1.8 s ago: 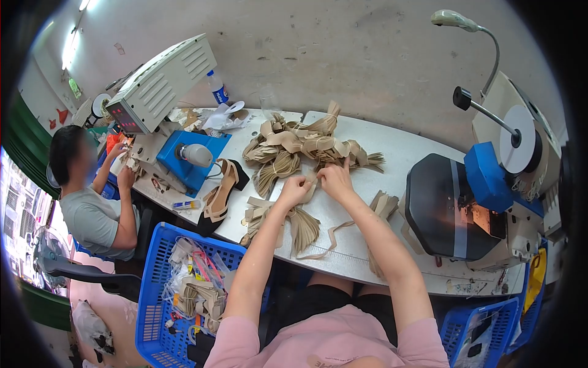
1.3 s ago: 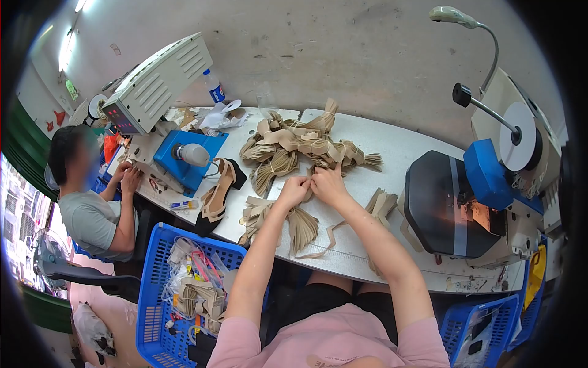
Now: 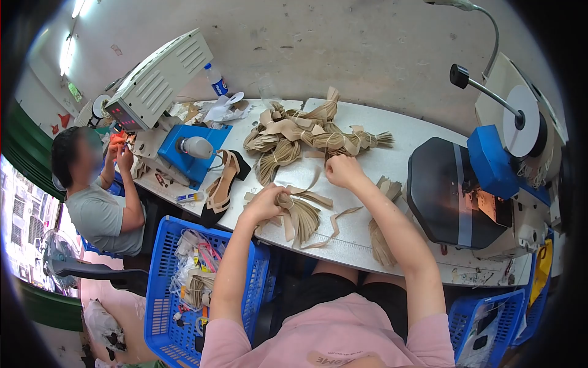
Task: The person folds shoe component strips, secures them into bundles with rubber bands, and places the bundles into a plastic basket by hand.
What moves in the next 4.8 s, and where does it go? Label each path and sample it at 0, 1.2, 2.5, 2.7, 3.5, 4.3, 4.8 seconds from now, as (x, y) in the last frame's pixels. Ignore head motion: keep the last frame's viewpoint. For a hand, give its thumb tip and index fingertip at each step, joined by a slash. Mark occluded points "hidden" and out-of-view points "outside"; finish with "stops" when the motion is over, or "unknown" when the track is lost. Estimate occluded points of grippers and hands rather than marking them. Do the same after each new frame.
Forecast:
beige strip bundle: (290, 208) (181, 272) (209, 284) stops
zigzag beige strip bundle: (347, 142) (352, 154) (295, 208) (292, 207) (294, 212) (302, 207) (302, 207)
beige strip bundle: hidden hidden (332, 146) (332, 146) (331, 147) (331, 148) (335, 177)
beige strip bundle: (324, 109) (324, 109) (324, 109) (324, 109) (324, 109) (324, 109) (321, 133)
left hand: (280, 212)/(288, 194) (173, 282)/(166, 271) (275, 206)/(275, 201) (268, 215)/(270, 206) (276, 201)/(247, 184) (331, 183)/(324, 167) (295, 132)/(302, 144)
right hand: (331, 171)/(331, 172) (321, 174)/(319, 174) (334, 201)/(324, 186) (328, 186)/(321, 175) (324, 163)/(336, 155) (345, 147)/(346, 130) (337, 155)/(336, 143)

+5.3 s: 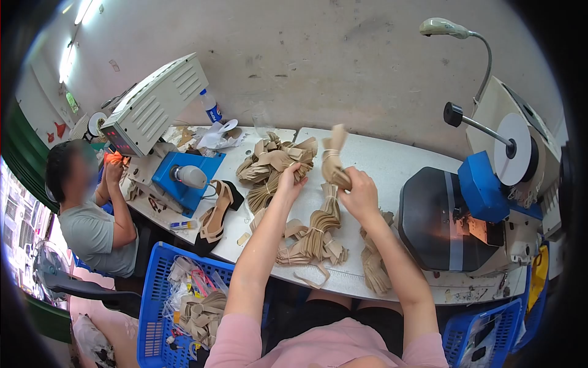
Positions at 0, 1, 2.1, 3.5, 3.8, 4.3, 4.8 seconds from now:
beige strip bundle: (334, 161) (190, 276) hidden hidden hidden hidden hidden
beige strip bundle: (280, 161) (297, 185) (315, 178) (283, 202) (277, 197) (346, 179) (347, 168)
beige strip bundle: hidden (271, 173) (274, 174) (285, 176) (281, 172) (278, 176) (281, 180)
left hand: (297, 163)/(300, 163) (191, 288)/(184, 269) (301, 181)/(293, 176) (266, 206)/(267, 191) (254, 184)/(262, 179) (294, 200)/(282, 179) (290, 206)/(281, 184)
right hand: (342, 188)/(346, 177) (305, 177)/(312, 166) (320, 177)/(315, 171) (306, 176)/(305, 173) (291, 210)/(288, 193) (348, 157)/(345, 160) (307, 181)/(300, 167)

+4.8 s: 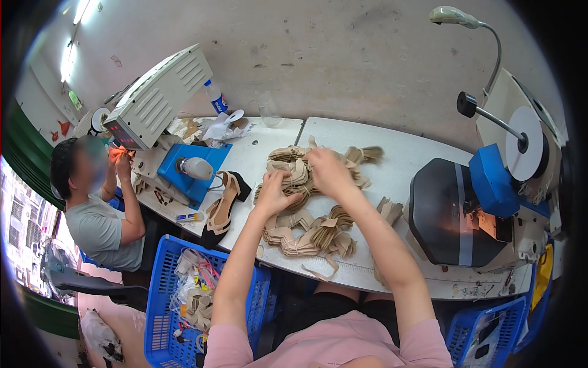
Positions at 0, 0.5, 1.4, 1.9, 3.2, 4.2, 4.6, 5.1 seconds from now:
beige strip bundle: (288, 170) (285, 170) (273, 184) (271, 177) (263, 191) (247, 198) (245, 204) (238, 209)
left hand: (298, 196)/(288, 174) (279, 183)/(265, 174) (260, 191)/(267, 184) (284, 183)/(264, 175) (265, 190)/(271, 189) (240, 193)/(249, 191) (238, 198)/(247, 197) (230, 216)/(243, 196)
right hand: (315, 172)/(308, 157) (307, 185)/(301, 170) (308, 182)/(311, 168) (300, 188)/(288, 166) (282, 186)/(277, 178) (280, 202)/(277, 196) (272, 194)/(271, 193) (284, 190)/(273, 182)

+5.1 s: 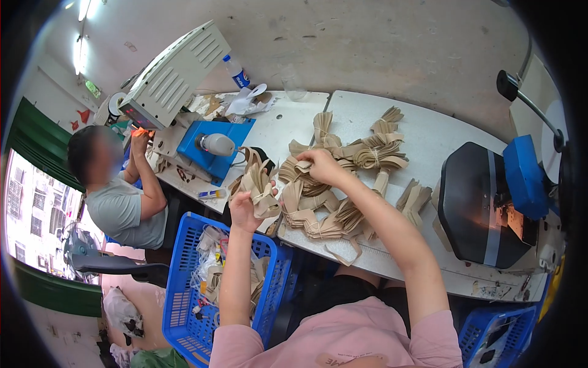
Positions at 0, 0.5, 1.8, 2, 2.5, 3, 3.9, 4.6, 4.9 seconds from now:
beige strip bundle: (258, 187) (238, 286) hidden hidden hidden hidden hidden hidden hidden
beige strip bundle: (320, 136) (320, 136) (341, 124) (336, 134) (315, 131) (257, 249) (219, 290) hidden hidden
beige strip bundle: (305, 177) (305, 177) (333, 174) (328, 177) (328, 177) (328, 177) (263, 198) (230, 284) (212, 292)
beige strip bundle: hidden hidden hidden hidden hidden (345, 135) (333, 146) (333, 146) (342, 146)
left hand: (250, 194)/(264, 173) (243, 263)/(241, 244) (324, 177)/(303, 152) (340, 156)/(318, 128) (309, 140)/(310, 139) (232, 257)/(242, 242) (277, 196)/(286, 175) (217, 290)/(215, 276) (241, 253)/(237, 240)
right hand: (308, 166)/(297, 158) (339, 145)/(341, 135) (346, 143)/(350, 136) (336, 160)/(341, 152) (333, 157)/(327, 139) (346, 165)/(332, 145) (331, 197)/(308, 181) (360, 166)/(359, 143) (365, 168)/(369, 144)

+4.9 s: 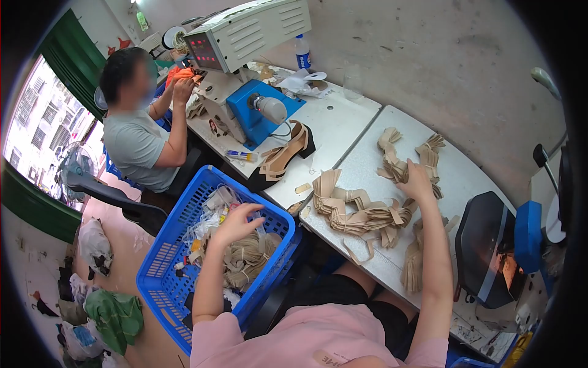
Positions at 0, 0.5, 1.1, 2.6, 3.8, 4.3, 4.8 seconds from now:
beige strip bundle: (429, 155) (421, 154) (416, 161) (404, 149) (414, 150) stops
beige strip bundle: (391, 155) (385, 153) (335, 147) (322, 147) (334, 145) (377, 160) (250, 234)
beige strip bundle: (422, 181) (422, 181) (422, 181) (422, 181) (419, 154) (371, 150) (371, 150)
left hand: (263, 221)/(261, 208) (360, 198)/(359, 181) (354, 170)/(345, 148) (332, 159)/(327, 147) (345, 150)/(340, 148) (370, 164)/(366, 141) (238, 246)/(259, 221)
right hand: (400, 182)/(409, 163) (397, 176)/(402, 163) (414, 177)/(411, 159) (407, 159)/(421, 143) (433, 145)/(434, 141) (412, 174)/(395, 136) (419, 347)/(407, 342)

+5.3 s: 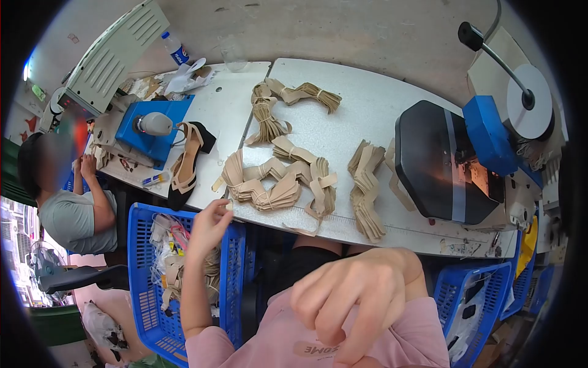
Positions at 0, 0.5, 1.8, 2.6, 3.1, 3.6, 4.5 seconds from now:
zigzag beige strip bundle: (261, 190) (257, 189) (240, 174) (250, 153) stops
beige strip bundle: (314, 171) (306, 171) (277, 153) (285, 152) (277, 134) (205, 199) (182, 282)
beige strip bundle: (266, 115) (266, 115) (266, 92) (293, 106) stops
single beige strip: (311, 229) (311, 229) (311, 229) (311, 229) (311, 229) (296, 231) (279, 232)
left hand: (230, 215)/(228, 203) (261, 194)/(249, 198) (247, 177)/(230, 175) (254, 162)/(238, 156) (253, 160)/(242, 154) (197, 186)/(213, 174) (231, 228)/(220, 221)
right hand: outside/(334, 367) (305, 175)/(297, 160) (278, 96)/(273, 95) (282, 154)/(302, 133) (299, 150)/(297, 116) (267, 222)/(254, 191) (311, 239)/(302, 222)

